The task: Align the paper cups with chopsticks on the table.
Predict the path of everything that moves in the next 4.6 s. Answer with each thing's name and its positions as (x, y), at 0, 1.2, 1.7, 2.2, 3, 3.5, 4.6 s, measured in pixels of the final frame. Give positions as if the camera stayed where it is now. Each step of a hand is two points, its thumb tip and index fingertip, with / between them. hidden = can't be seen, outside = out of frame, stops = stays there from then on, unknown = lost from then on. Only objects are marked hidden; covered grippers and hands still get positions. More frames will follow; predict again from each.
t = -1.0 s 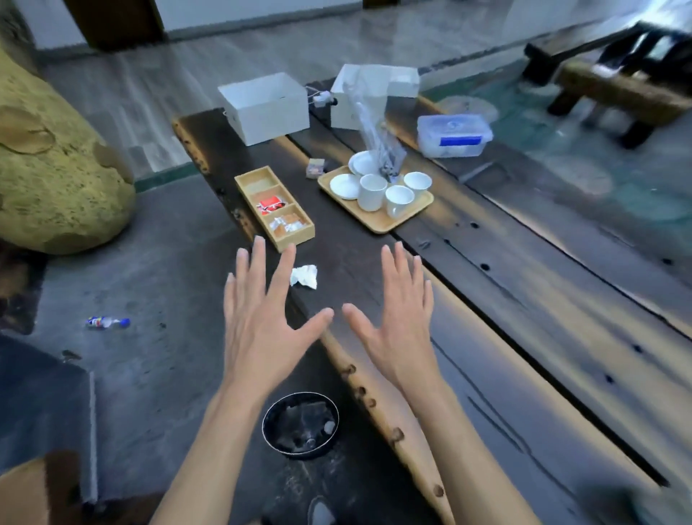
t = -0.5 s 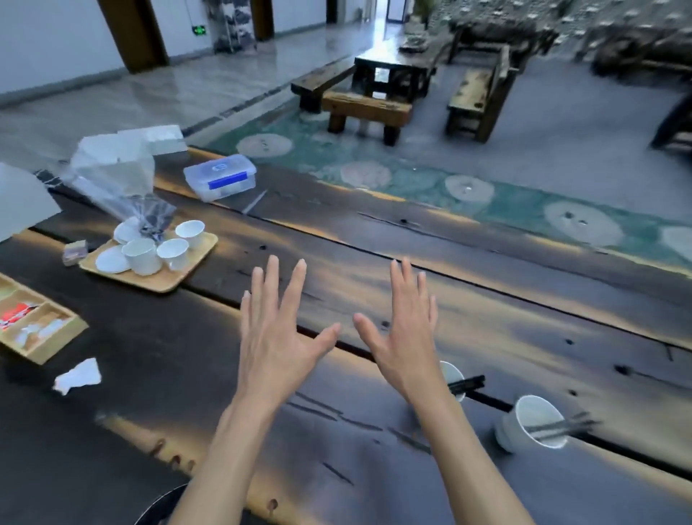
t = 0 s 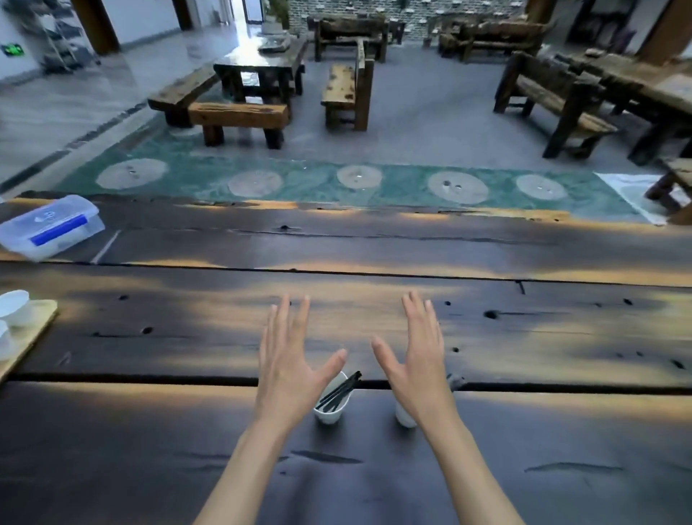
white paper cup with black chopsticks: (331, 402) (329, 373) (335, 285) (332, 257) stops
white paper cup with grey chopsticks: (405, 413) (414, 377) (405, 289) (389, 259) stops
left hand: (346, 352)/(304, 292) (348, 393)/(324, 362) (350, 299)/(329, 279) (346, 266)/(327, 251) (339, 269)/(312, 249) (360, 187)/(337, 143) (397, 25)/outside
right hand: (375, 337)/(404, 294) (396, 389)/(418, 365) (389, 298)/(410, 285) (376, 266)/(394, 255) (383, 272)/(407, 261) (397, 175)/(423, 144) (430, 4)/outside

